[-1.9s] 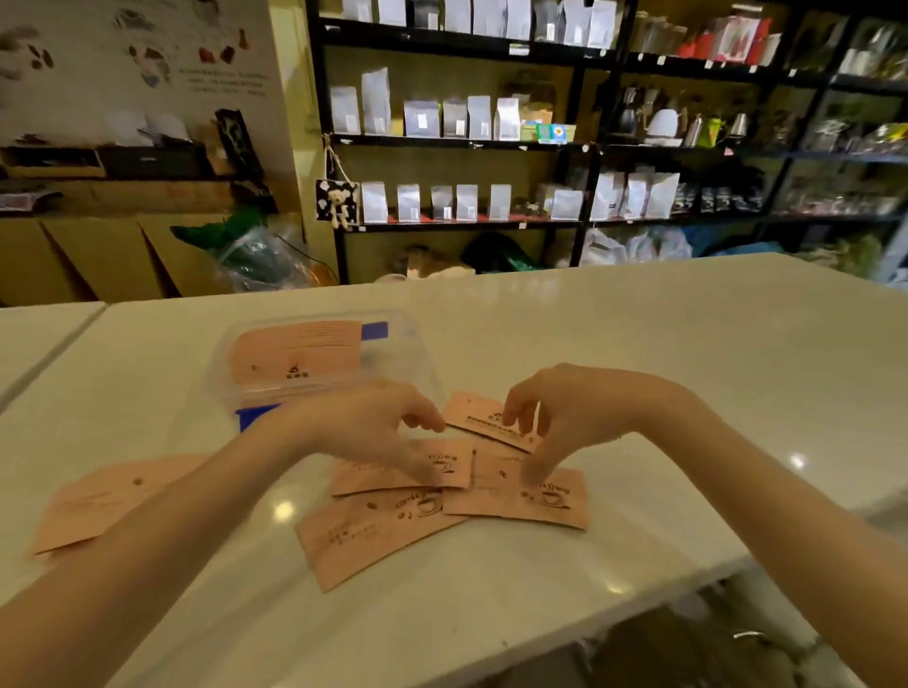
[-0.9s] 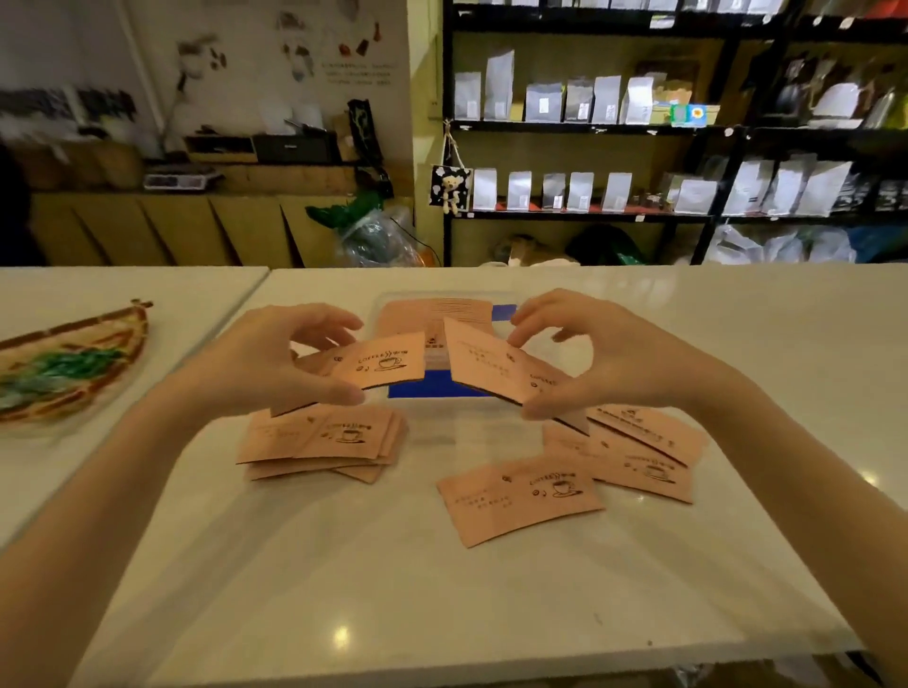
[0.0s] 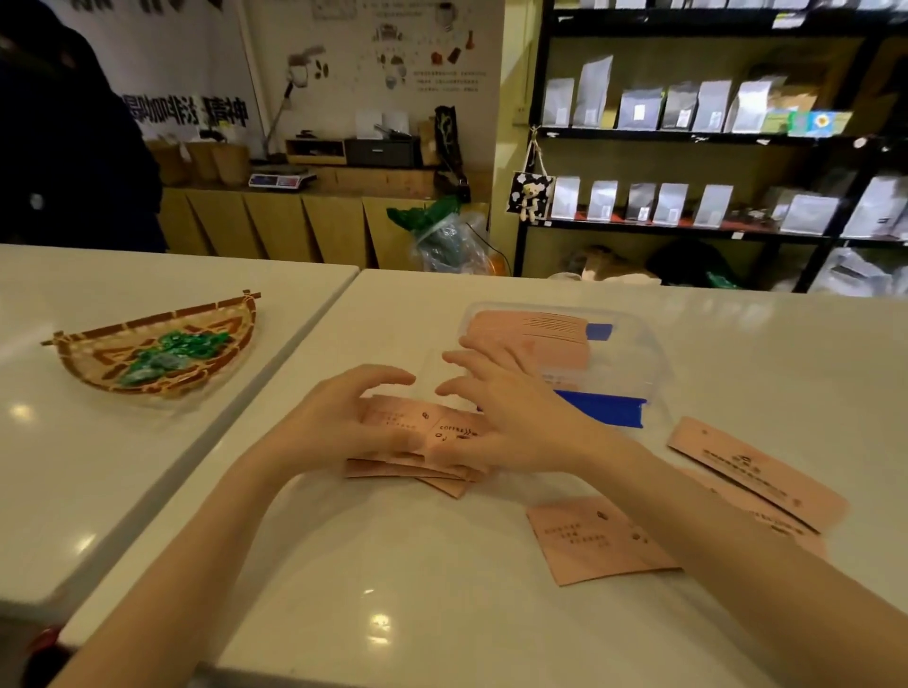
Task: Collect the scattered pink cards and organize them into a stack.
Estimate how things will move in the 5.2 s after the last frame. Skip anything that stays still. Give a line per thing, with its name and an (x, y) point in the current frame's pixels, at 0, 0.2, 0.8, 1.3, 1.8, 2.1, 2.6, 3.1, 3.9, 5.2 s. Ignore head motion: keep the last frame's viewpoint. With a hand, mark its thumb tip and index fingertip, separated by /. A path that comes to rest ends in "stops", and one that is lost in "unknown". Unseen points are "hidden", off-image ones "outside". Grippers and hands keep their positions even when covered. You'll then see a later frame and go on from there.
pink card with coffee cup print: (461, 440) (478, 448) (478, 448) (478, 448) (478, 448) (478, 448) hidden hidden hidden hidden
pink card with coffee cup print: (603, 538) (603, 538) (603, 538) (630, 523) (545, 373) (427, 398) (382, 427) hidden hidden hidden
pink card with logo and text: (756, 472) (756, 472) (756, 472) (779, 480) (678, 330) (507, 312) (402, 400) (407, 425) (414, 429) (414, 429)
pink card with coffee cup print: (759, 516) (759, 516) (759, 516) (759, 516) (759, 516) (759, 516) (759, 516) (759, 516) (759, 516) (466, 378)
left hand: (430, 436)/(424, 372) (491, 405)/(477, 358) (674, 563)/(640, 464) (679, 565)/(650, 478) (563, 395)/(576, 352) (459, 424)/(449, 350) (424, 459)/(435, 400) (401, 462)/(399, 384) (728, 538)/(718, 416) (452, 397)/(460, 340)
right hand: (427, 447)/(428, 389) (493, 417)/(487, 353) (741, 468)/(751, 433) (766, 494)/(766, 456) (665, 345)/(659, 320) (512, 334)/(514, 314) (402, 424)/(411, 375) (409, 448)/(414, 385) (741, 515)/(727, 430) (479, 402)/(475, 363)

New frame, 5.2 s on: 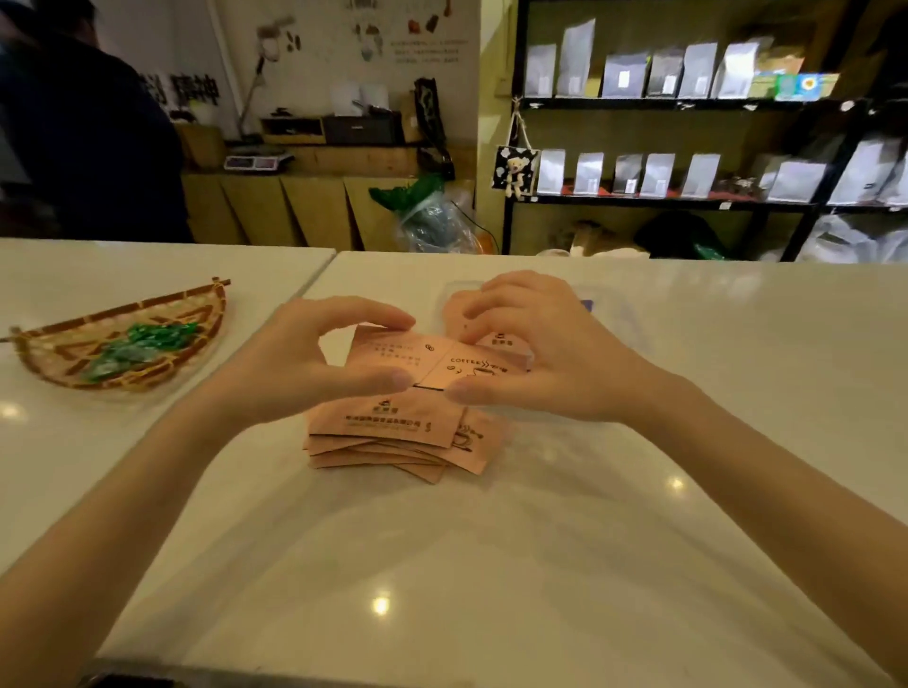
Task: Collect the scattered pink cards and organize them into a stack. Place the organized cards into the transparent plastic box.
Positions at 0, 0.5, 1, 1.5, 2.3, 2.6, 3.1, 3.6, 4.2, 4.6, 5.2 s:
pink card with coffee cup print: (433, 362) (379, 417) (386, 421) (383, 432) hidden hidden hidden hidden hidden hidden hidden
stack of pink cards: (397, 436) (397, 436) (397, 436) (395, 431) (490, 411) (535, 419) (550, 432) (540, 426) stops
left hand: (417, 383)/(428, 321) (356, 446)/(372, 389) (373, 414)/(395, 365) (367, 438)/(376, 408) (472, 441)/(470, 372) (517, 446)/(516, 382) (504, 466)/(505, 397) (506, 446)/(507, 381) (512, 447)/(506, 383) (520, 450)/(483, 364) (507, 453)/(507, 401)
right hand: (447, 386)/(447, 345) (379, 440)/(388, 392) (407, 417)/(404, 378) (401, 438)/(411, 410) (506, 421)/(503, 369) (548, 426)/(551, 378) (599, 468)/(581, 390) (576, 461)/(575, 381) (568, 451)/(577, 397) (562, 452)/(568, 352) (574, 463)/(566, 404)

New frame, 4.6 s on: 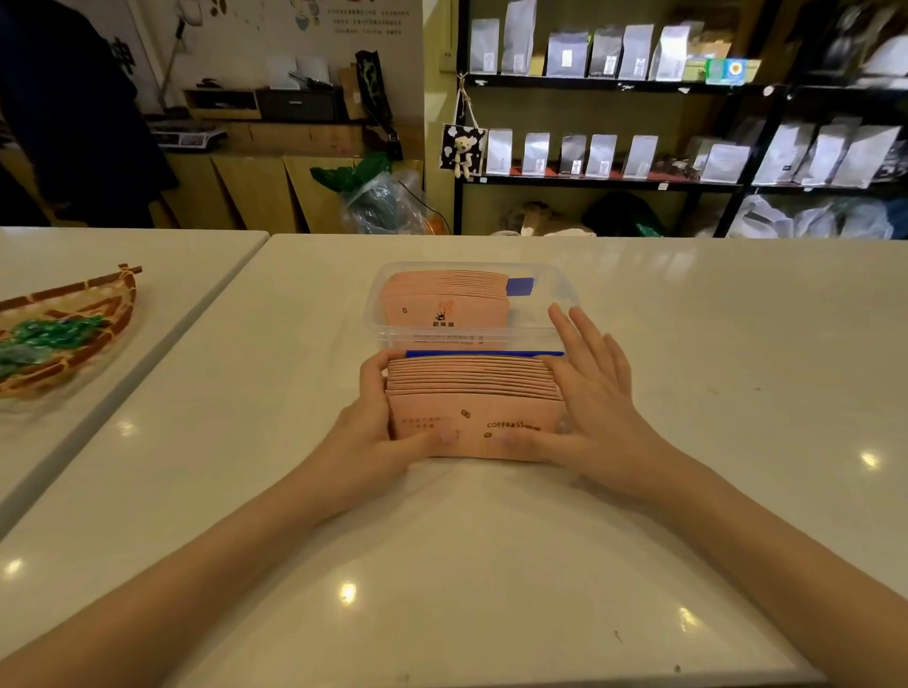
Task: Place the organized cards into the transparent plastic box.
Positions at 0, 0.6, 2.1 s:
stack of pink cards: (475, 407) (472, 412) (446, 322)
left hand: (457, 433)/(418, 347) (442, 437)/(441, 383) (409, 333)/(413, 310)
right hand: (498, 432)/(504, 331) (509, 442)/(502, 384) (472, 328)/(474, 308)

